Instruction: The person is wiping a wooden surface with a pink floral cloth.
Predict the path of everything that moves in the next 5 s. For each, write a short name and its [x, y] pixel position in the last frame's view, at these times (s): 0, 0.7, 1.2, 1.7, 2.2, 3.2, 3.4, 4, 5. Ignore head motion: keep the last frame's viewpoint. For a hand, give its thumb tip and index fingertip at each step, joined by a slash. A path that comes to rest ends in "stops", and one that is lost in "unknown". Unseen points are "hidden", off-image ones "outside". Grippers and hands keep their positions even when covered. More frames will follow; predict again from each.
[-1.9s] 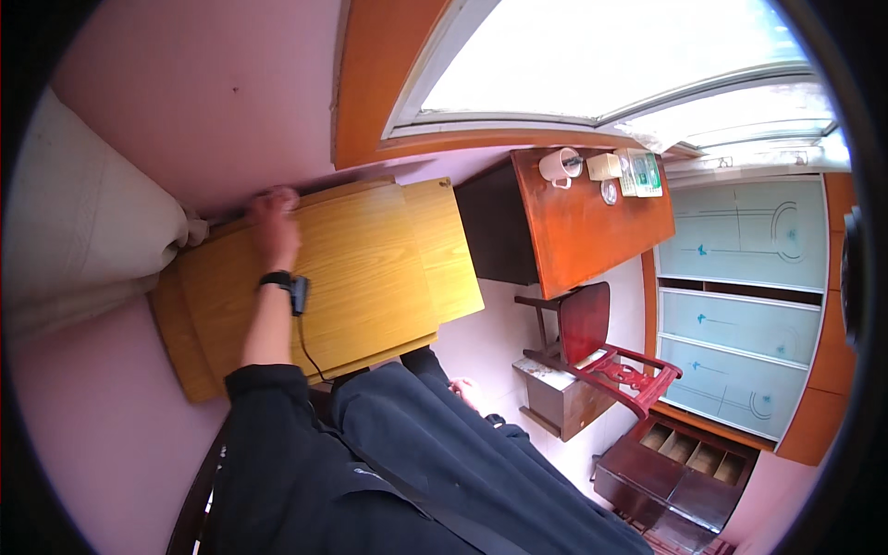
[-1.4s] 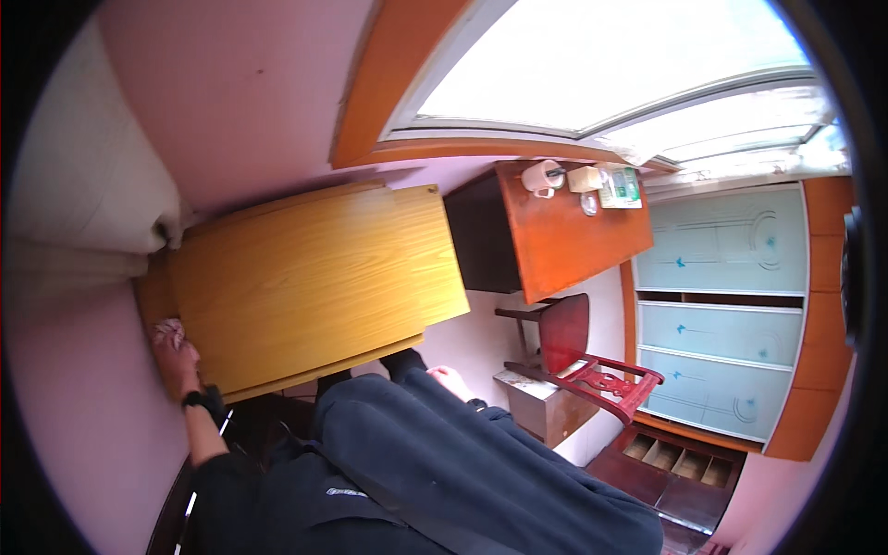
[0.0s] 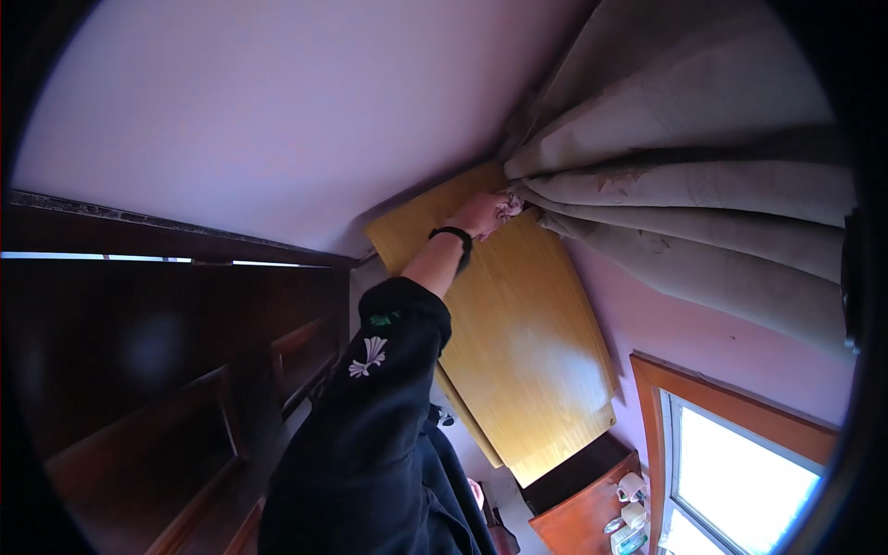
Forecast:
pink floral cloth: [509, 205] [423, 206] [396, 222] [445, 273] [533, 420] [551, 414] [579, 401] [584, 409] [603, 393]
left hand: [511, 218]/[510, 216] [408, 224]/[414, 211] [382, 242]/[389, 229] [455, 297]/[463, 288] [507, 453]/[516, 461] [554, 440]/[567, 438] [584, 406]/[596, 402] [572, 422]/[583, 424] [587, 402]/[601, 401]
right hand: [504, 441]/[497, 443] [483, 454]/[477, 455] [445, 474]/[438, 472] [406, 476]/[400, 472] [380, 478]/[377, 471] [443, 480]/[443, 476] [504, 468]/[509, 470] [503, 456]/[499, 456] [506, 454]/[501, 454]

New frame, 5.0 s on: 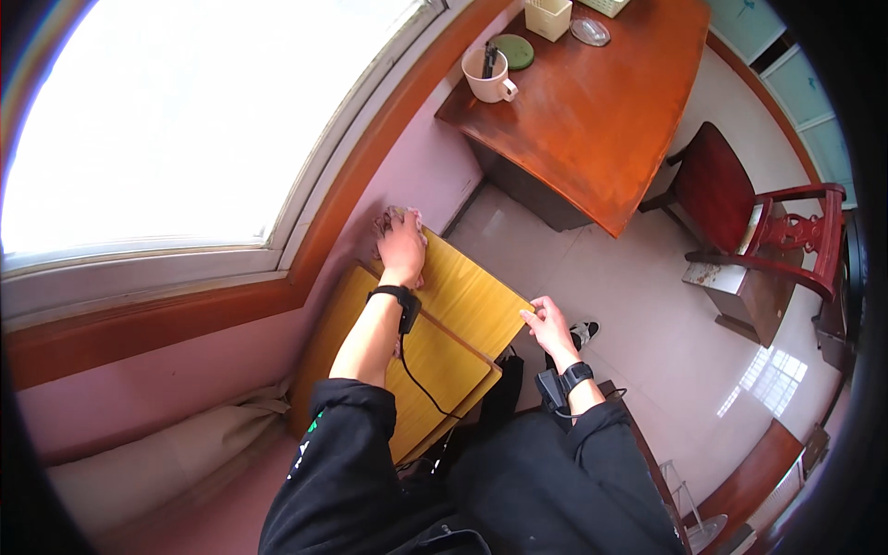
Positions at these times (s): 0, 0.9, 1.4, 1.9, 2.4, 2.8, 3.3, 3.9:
pink floral cloth: [397, 226] [394, 357] [385, 355] [400, 315] [395, 377] [428, 363] [417, 343] [372, 274]
left hand: [418, 238]/[410, 217] [362, 347]/[368, 340] [355, 392]/[351, 379] [428, 354]/[427, 338] [370, 399]/[368, 384] [405, 390]/[401, 380] [441, 364]/[431, 341] [392, 284]/[371, 262]

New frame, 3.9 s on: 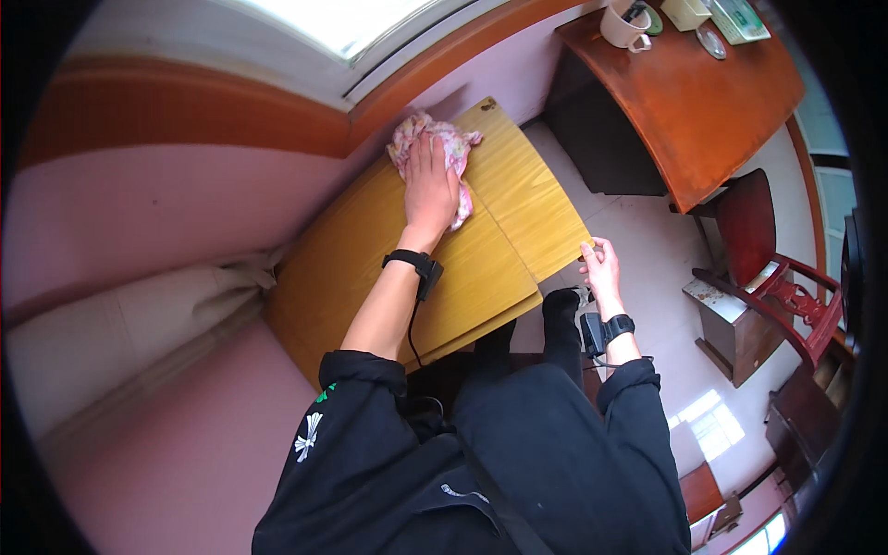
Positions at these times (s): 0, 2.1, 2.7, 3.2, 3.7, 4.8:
pink floral cloth: [431, 153] [353, 200] [303, 243] [410, 148] [408, 147] [344, 331]
left hand: [451, 170]/[435, 139] [365, 207]/[347, 192] [318, 241]/[310, 231] [433, 149]/[431, 133] [413, 167]/[410, 143] [379, 347]/[362, 332]
right hand: [582, 244]/[588, 240] [598, 236]/[600, 235] [597, 239]/[599, 235] [592, 243]/[595, 238] [604, 235]/[608, 230] [616, 221]/[621, 218]

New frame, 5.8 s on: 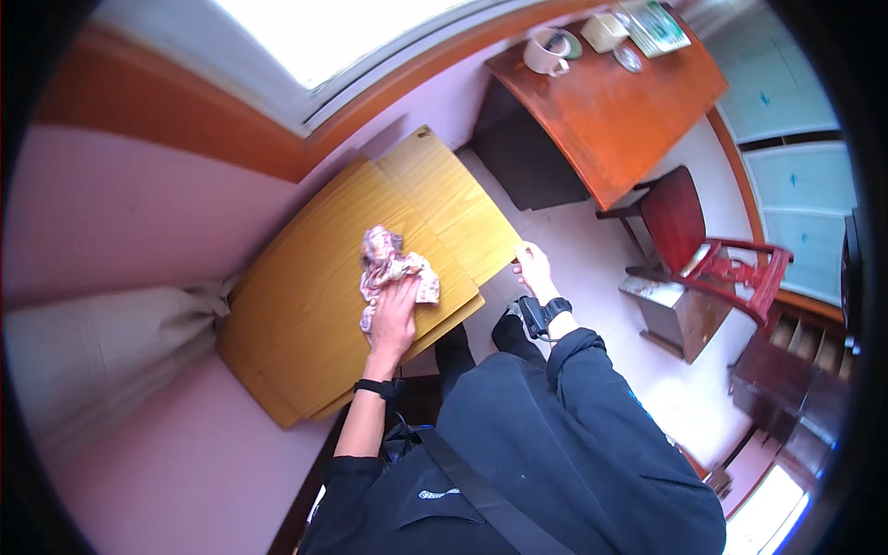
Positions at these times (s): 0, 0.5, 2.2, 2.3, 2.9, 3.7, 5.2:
pink floral cloth: [394, 275] [346, 215] [393, 277] [388, 276] [395, 170] [458, 244] [423, 188]
left hand: [410, 305]/[415, 277] [351, 226]/[354, 210] [404, 318]/[417, 300] [402, 318]/[415, 300] [429, 164]/[419, 146] [503, 279]/[497, 248] [445, 186]/[429, 165]
right hand: [516, 247]/[516, 243] [495, 244]/[499, 242] [513, 264]/[508, 267] [515, 271]/[506, 275] [576, 351]/[565, 355] [593, 293]/[588, 297] [603, 325]/[597, 328]

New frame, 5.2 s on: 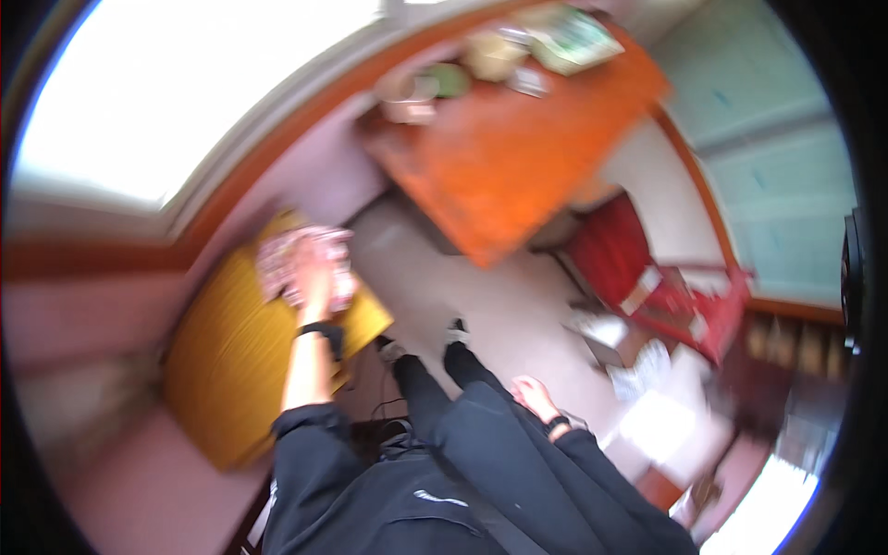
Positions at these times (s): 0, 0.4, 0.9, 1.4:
pink floral cloth: [305, 264] [304, 251] [330, 286] [399, 339]
left hand: [326, 259]/[310, 239] [321, 249]/[313, 234] [313, 264]/[324, 260] [242, 321]/[269, 286]
right hand: [515, 380]/[511, 382] [503, 403]/[499, 403] [526, 405]/[522, 402] [545, 360]/[540, 355]

